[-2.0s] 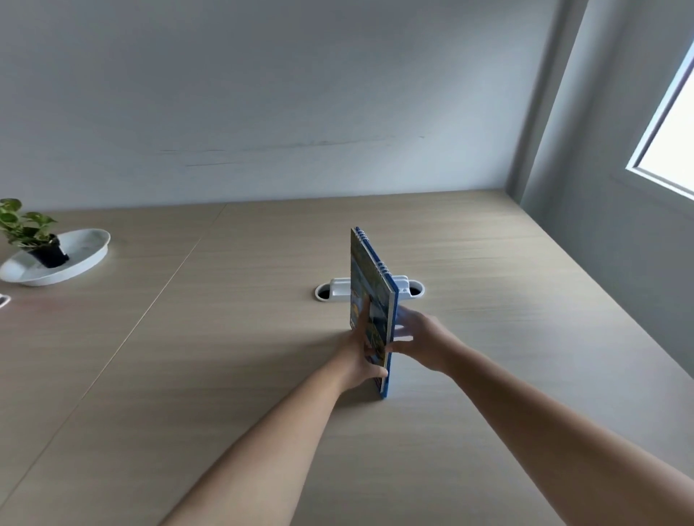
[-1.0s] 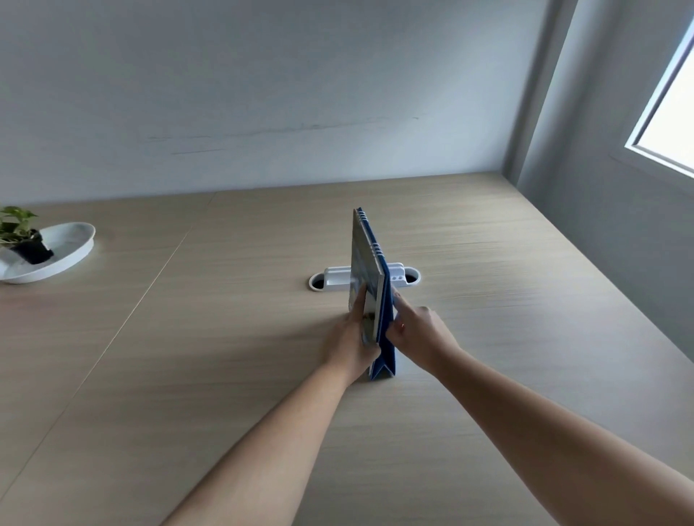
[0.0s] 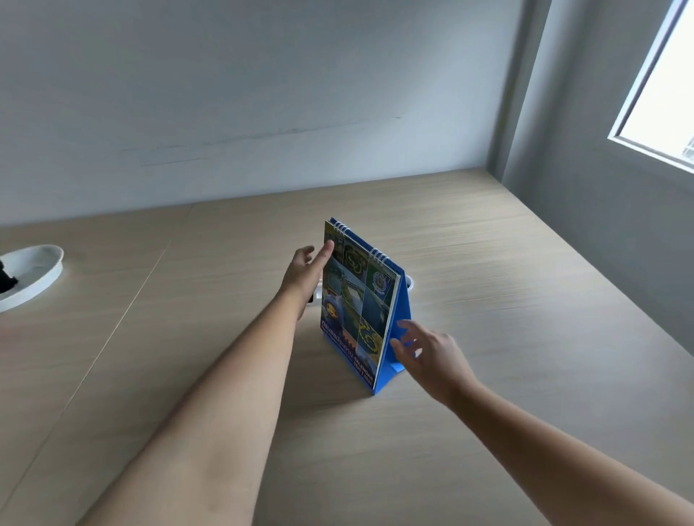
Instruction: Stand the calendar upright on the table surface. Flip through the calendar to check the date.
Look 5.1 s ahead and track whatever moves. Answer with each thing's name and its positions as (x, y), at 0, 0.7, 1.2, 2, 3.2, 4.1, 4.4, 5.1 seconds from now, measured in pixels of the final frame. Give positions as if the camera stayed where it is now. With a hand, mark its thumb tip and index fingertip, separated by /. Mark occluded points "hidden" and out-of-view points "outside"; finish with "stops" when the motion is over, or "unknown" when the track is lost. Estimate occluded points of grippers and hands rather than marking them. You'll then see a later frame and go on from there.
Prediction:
blue spiral-bound desk calendar: (359, 306) (357, 320) (360, 325) (357, 316) (363, 319) (364, 336) (365, 329) (358, 331)
left hand: (331, 241)/(317, 248) (308, 300)/(297, 293) (320, 299)/(305, 290) (309, 296)/(301, 285) (309, 279)/(316, 275) (307, 288)/(312, 283) (289, 262)/(315, 278) (304, 298)/(316, 288)
right hand: (390, 340)/(394, 324) (403, 311)/(403, 279) (398, 326)/(395, 299) (398, 312)/(411, 282) (395, 255)/(404, 223) (413, 303)/(415, 303) (428, 272)/(421, 271) (394, 269)/(401, 262)

